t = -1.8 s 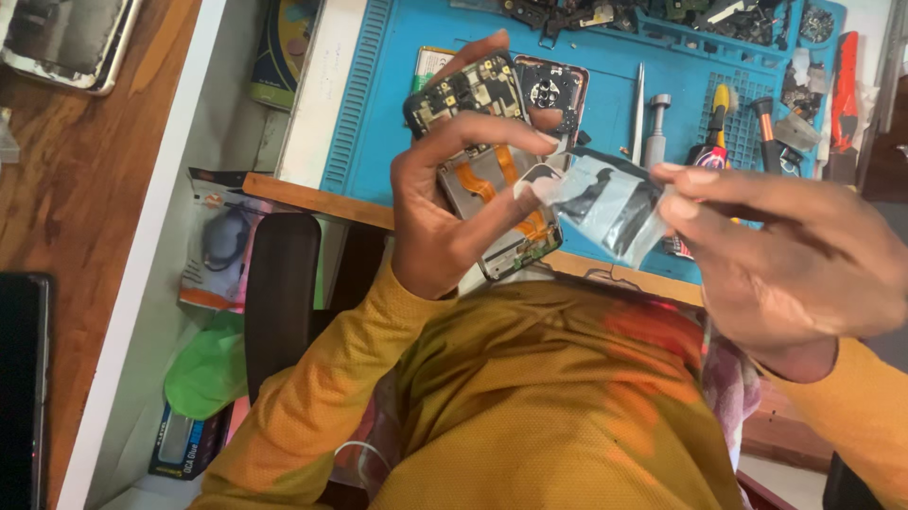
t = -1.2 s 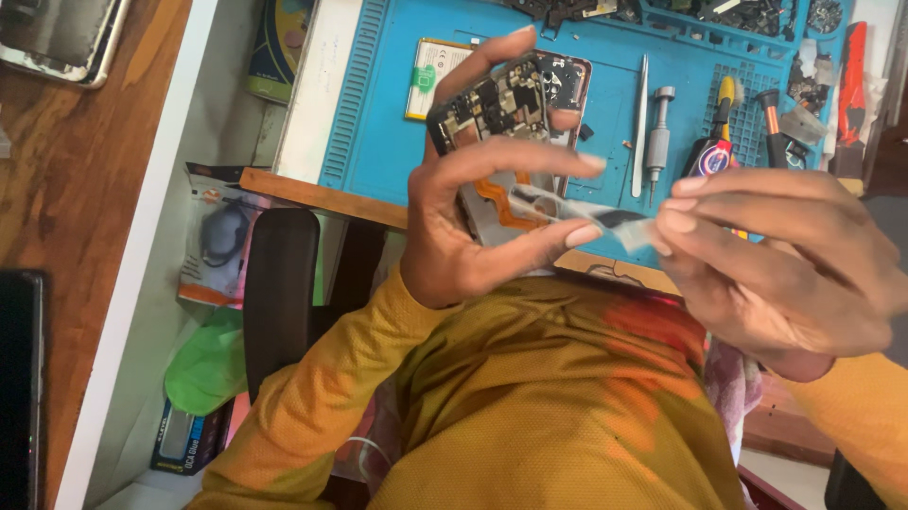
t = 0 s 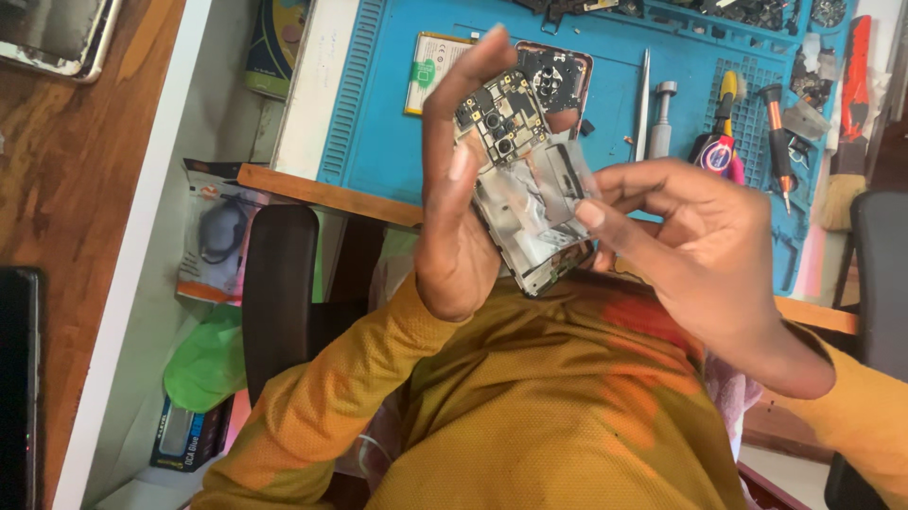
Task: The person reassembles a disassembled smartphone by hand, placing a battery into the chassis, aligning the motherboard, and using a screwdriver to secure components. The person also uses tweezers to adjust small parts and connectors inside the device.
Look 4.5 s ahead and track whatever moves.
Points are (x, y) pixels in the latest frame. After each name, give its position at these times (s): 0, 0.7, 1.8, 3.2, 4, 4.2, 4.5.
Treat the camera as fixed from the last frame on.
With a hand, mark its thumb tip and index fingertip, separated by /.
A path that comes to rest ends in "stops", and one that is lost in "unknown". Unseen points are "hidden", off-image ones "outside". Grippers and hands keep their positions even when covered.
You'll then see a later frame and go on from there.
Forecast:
open smartphone chassis with exposed motherboard: (522, 181) (506, 178) stops
translucent plastic adhesive film with black marks: (539, 201) (529, 203) (528, 200) (525, 202) (530, 198) (556, 182) (629, 132)
left hand: (458, 152)/(488, 66) (412, 163)/(436, 67) (407, 152)/(449, 82) (407, 150)/(447, 82) (405, 145)/(445, 77) (413, 141)/(449, 78) (429, 141)/(451, 60)
right hand: (591, 216)/(586, 188) (580, 219)/(585, 187) (577, 220)/(580, 189) (573, 226)/(580, 192) (580, 215)/(579, 185) (600, 201)/(599, 176) (647, 165)/(649, 151)

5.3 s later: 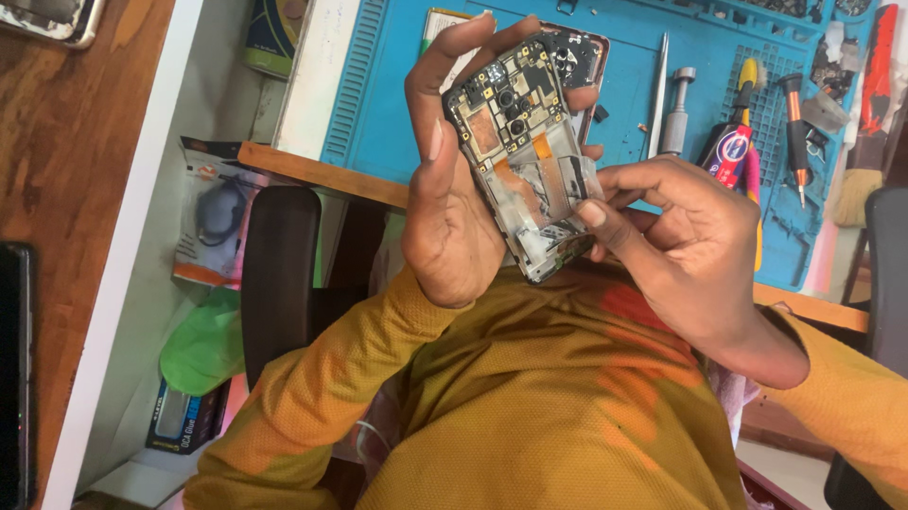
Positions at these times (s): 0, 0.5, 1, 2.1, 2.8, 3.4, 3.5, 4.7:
left hand: (433, 136)/(471, 48) (430, 137)/(470, 57) (432, 134)/(472, 59) (444, 126)/(469, 45) (456, 129)/(475, 60) (544, 180)/(476, 40) (544, 178)/(478, 42) (538, 176)/(490, 56)
right hand: (589, 210)/(591, 187) (591, 208)/(591, 188) (587, 212)/(587, 188) (575, 224)/(582, 186) (576, 219)/(583, 184) (574, 219)/(579, 184) (575, 220)/(580, 185) (579, 205)/(589, 186)

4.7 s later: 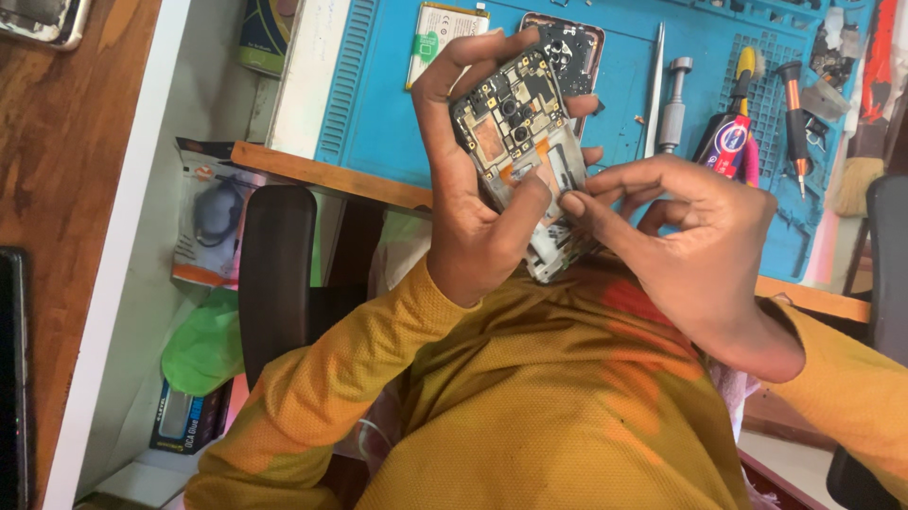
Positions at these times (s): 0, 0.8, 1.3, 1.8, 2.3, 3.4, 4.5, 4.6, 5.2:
open smartphone chassis with exposed motherboard: (522, 162) (511, 159) (522, 158) (565, 103) (576, 86) (546, 154) (502, 145) (496, 144) (531, 159)
translucent plastic adhesive film with black marks: (541, 193) (526, 189) (535, 184) (569, 135) (579, 119) (550, 196) (553, 174) (564, 171) (573, 162)
left hand: (535, 170)/(484, 47) (547, 163)/(468, 56) (557, 165)/(474, 51) (536, 174)/(479, 13) (531, 116)/(512, 28) (480, 159)/(522, 43) (427, 100)/(473, 40) (422, 103)/(470, 35) (556, 184)/(475, 9)
right hand: (577, 200)/(587, 180) (579, 210)/(576, 168) (594, 195)/(582, 167) (624, 168)/(612, 126) (624, 164)/(643, 89) (586, 198)/(593, 189) (597, 211)/(597, 177) (605, 208)/(608, 183) (620, 187)/(627, 162)

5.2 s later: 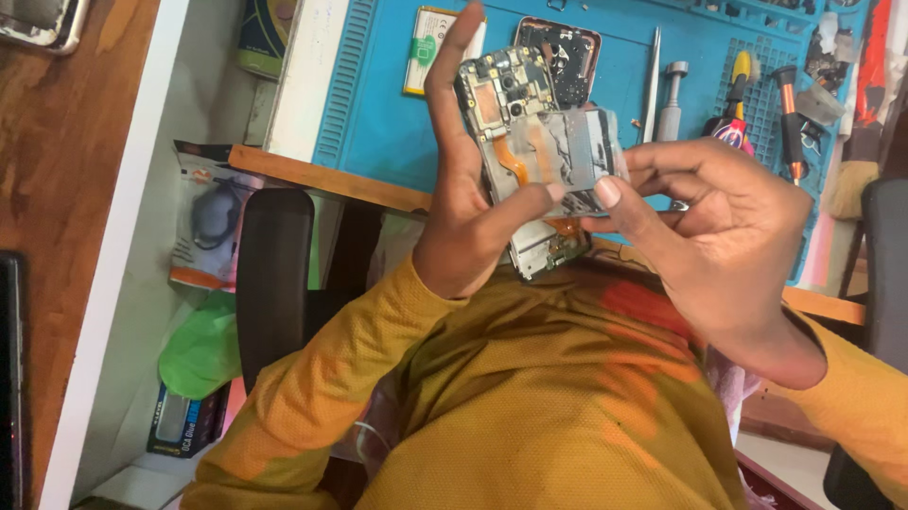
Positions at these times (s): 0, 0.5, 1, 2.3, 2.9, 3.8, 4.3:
open smartphone chassis with exposed motherboard: (524, 160) (508, 133) (507, 139) (515, 137) (515, 142) (529, 153) (527, 154)
translucent plastic adhesive film with black marks: (565, 163) (567, 171) (546, 182) (546, 184) (536, 181) (538, 185) (542, 185)
left hand: (549, 185)/(465, 12) (508, 180)/outside (508, 203)/outside (505, 212)/outside (501, 204)/(435, 17) (510, 222)/(464, 29) (515, 221)/(457, 25)
right hand: (612, 186)/(619, 161) (612, 200)/(614, 173) (599, 209)/(600, 180) (599, 204)/(599, 173) (592, 204)/(596, 171) (572, 207)/(591, 179) (578, 208)/(605, 185)

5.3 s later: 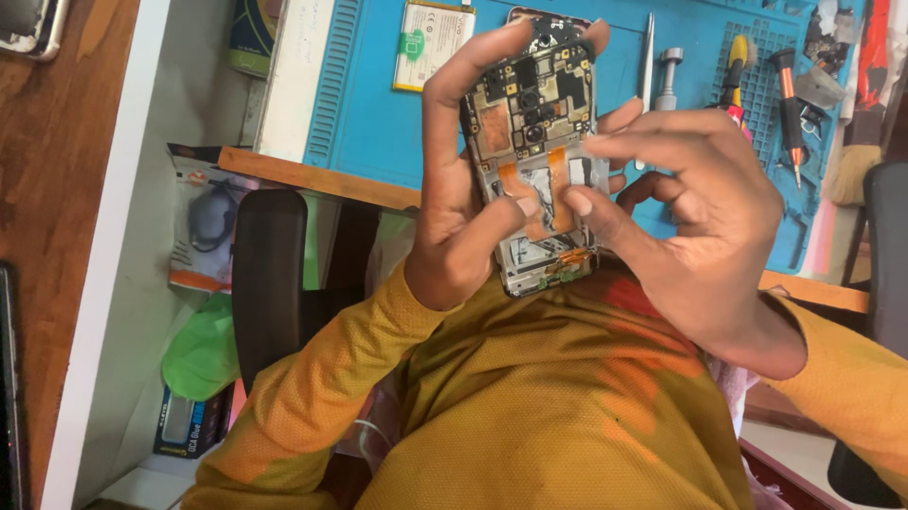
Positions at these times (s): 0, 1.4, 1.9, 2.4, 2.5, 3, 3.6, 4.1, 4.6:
open smartphone chassis with exposed motherboard: (538, 166) (505, 174) (488, 153) (524, 153) (542, 150) (606, 200) (588, 199) (571, 204) (552, 200)
translucent plastic adhesive film with black marks: (549, 203) (514, 200) (503, 181) (550, 164) (568, 158) (619, 199) (596, 188) (580, 190) (561, 188)
left hand: (522, 199)/(506, 36) (531, 158)/(464, 37) (529, 165)/(411, 28) (532, 142)/(459, 59) (533, 148)/(486, 64) (574, 195)/(570, 176) (571, 166)/(548, 176) (555, 173)/(539, 155) (545, 143)/(524, 155)
right hand: (581, 198)/(601, 145) (565, 216)/(567, 121) (573, 206)/(588, 112) (612, 169)/(591, 133) (641, 148)/(618, 135) (619, 156)/(607, 129) (598, 188)/(624, 80) (597, 176)/(612, 71) (599, 169)/(613, 68)

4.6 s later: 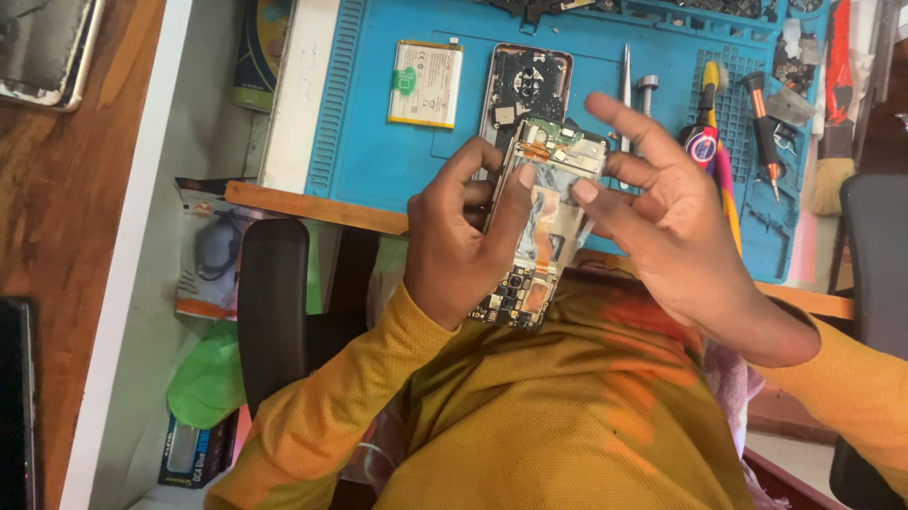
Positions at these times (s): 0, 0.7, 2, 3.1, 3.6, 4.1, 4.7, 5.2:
open smartphone chassis with exposed motherboard: (539, 224) (551, 210) (556, 224) (560, 210) (557, 219) (560, 219) (560, 224) (559, 233)
translucent plastic adhesive film with black marks: (548, 213) (551, 200) (546, 218) (542, 209) (539, 219) (545, 219) (546, 224) (547, 233)
left hand: (531, 173)/(512, 183) (539, 183)/(512, 134) (551, 207)/(544, 184) (526, 194)/(512, 159) (528, 200)/(506, 170) (532, 194)/(530, 178) (547, 211)/(538, 177) (545, 213)/(542, 188)
right hand: (581, 194)/(591, 103) (546, 234)/(563, 139) (572, 225)/(551, 147) (576, 209)/(563, 158) (570, 232)/(559, 170) (586, 203)/(565, 182) (576, 209)/(562, 186) (575, 216)/(557, 197)

